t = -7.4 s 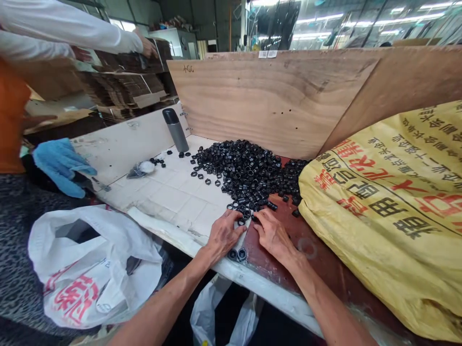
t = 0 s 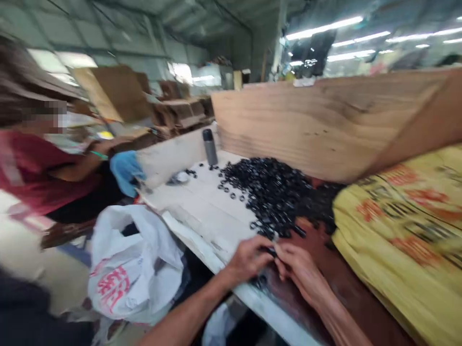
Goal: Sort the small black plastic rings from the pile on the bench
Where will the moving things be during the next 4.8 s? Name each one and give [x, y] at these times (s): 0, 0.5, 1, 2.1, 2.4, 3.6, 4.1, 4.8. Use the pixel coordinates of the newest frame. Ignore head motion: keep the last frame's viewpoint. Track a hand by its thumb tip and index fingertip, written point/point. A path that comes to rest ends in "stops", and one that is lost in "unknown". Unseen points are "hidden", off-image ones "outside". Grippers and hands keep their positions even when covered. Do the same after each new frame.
small black plastic ring: [271, 251] [329, 293] hidden hidden hidden hidden hidden hidden
left hand: [271, 259]/[274, 252] [272, 254]/[264, 265] [268, 251]/[266, 252] [256, 245]/[256, 235] [260, 246]/[262, 249] [269, 252]/[268, 238] [268, 248]/[267, 237] [265, 250]/[267, 240]
right hand: [280, 248]/[282, 264] [332, 284]/[339, 276] [289, 243]/[293, 241] [278, 251]/[275, 250] [275, 253]/[271, 247] [272, 246]/[271, 248] [273, 243]/[272, 237] [270, 244]/[268, 244]

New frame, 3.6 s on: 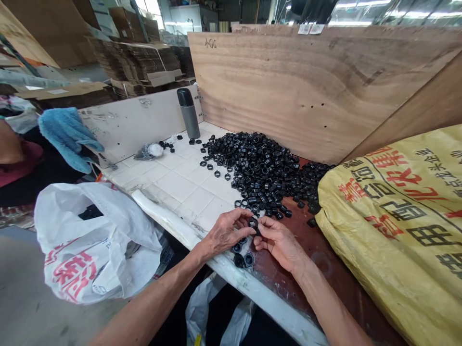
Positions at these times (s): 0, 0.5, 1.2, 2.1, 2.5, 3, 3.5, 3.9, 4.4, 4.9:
small black plastic ring: [253, 224] [251, 221] [251, 223] [254, 223] [253, 222] [251, 223] [243, 247] hidden hidden hidden
small black plastic ring: hidden hidden hidden hidden hidden hidden hidden [271, 221] [258, 221] [263, 231]
left hand: [255, 231]/[254, 217] [254, 227]/[254, 216] [251, 229]/[252, 219] [252, 229]/[254, 220] [251, 228]/[253, 219] [251, 228]/[253, 218] [257, 251]/[260, 252] [257, 226]/[259, 223] [254, 226]/[256, 217] [252, 233]/[262, 226]
right hand: [258, 225]/[257, 226] [259, 222]/[258, 215] [256, 223]/[254, 223] [256, 226]/[253, 221] [256, 225]/[255, 229] [256, 226]/[254, 223] [267, 227]/[272, 234] [275, 226]/[272, 221] [264, 224]/[260, 217] [274, 223]/[267, 213]

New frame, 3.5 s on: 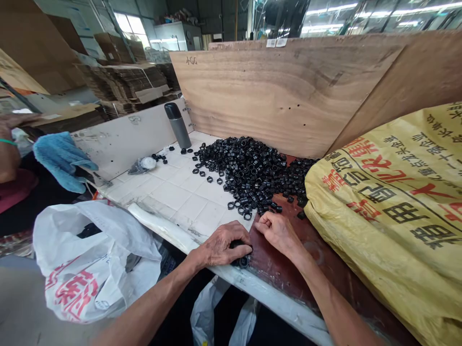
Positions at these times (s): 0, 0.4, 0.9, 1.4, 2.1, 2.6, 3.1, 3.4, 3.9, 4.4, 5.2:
small black plastic ring: hidden [263, 217] [249, 219] [255, 228] hidden hidden hidden hidden hidden hidden hidden
small black plastic ring: hidden hidden hidden hidden [257, 229] [245, 215] stops
left hand: [249, 246]/[251, 247] [249, 224]/[251, 221] [246, 224]/[248, 216] [246, 231]/[253, 223] [245, 221]/[246, 212] [247, 222]/[249, 212] [248, 224]/[249, 214] stops
right hand: [259, 223]/[264, 229] [266, 222]/[263, 217] [256, 221]/[252, 216] [265, 219]/[258, 211] [263, 229]/[258, 231] [255, 218]/[254, 214] [252, 219]/[251, 215] [253, 216]/[252, 224] [255, 216]/[254, 224] [252, 218]/[253, 222] [255, 215]/[256, 224]

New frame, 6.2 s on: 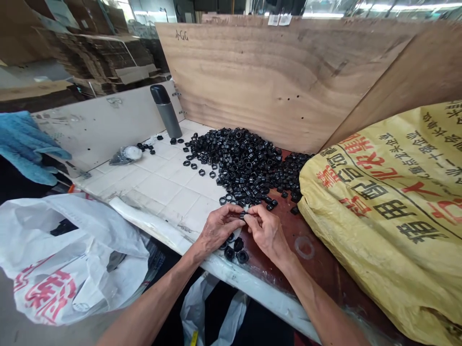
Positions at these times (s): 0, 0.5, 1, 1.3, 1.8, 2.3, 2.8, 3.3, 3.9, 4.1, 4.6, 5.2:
small black plastic ring: [243, 213] [250, 213] [264, 245] stops
small black plastic ring: hidden hidden [271, 206] [268, 210] [247, 212] [246, 209] stops
left hand: [244, 221]/[243, 212] [243, 222]/[242, 215] [251, 222]/[248, 225] [251, 212]/[255, 212] [244, 216]/[244, 212] [249, 215]/[245, 206] stops
right hand: [247, 214]/[247, 218] [246, 216]/[247, 219] [273, 210]/[270, 205] [269, 211]/[267, 208] [253, 214]/[249, 212] [252, 211]/[249, 206] [252, 210]/[250, 204] [252, 209]/[249, 213] [249, 213]/[246, 208] [249, 213]/[246, 206] [251, 213]/[248, 205] [249, 210]/[252, 219]

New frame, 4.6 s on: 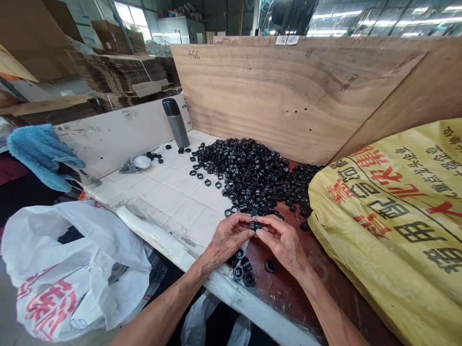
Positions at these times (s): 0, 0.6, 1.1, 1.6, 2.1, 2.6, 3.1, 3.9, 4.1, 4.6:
small black plastic ring: [255, 226] [253, 224] [253, 226] [255, 227] [254, 225] [252, 226] [251, 225] [253, 228] [255, 236] [265, 289]
left hand: [256, 232]/[255, 222] [256, 232]/[254, 223] [258, 233]/[255, 224] [257, 235]/[258, 227] [255, 232]/[255, 223] [254, 231]/[254, 223] [256, 233]/[254, 225] [257, 234]/[255, 228] [255, 242]/[259, 236] [247, 224]/[248, 216]
right hand: [258, 230]/[256, 220] [257, 227]/[260, 236] [260, 227]/[256, 225] [260, 225]/[257, 218] [260, 225]/[260, 235] [257, 229]/[258, 231] [258, 228]/[258, 231] [258, 232]/[258, 231] [258, 237]/[260, 241] [286, 222]/[281, 220]

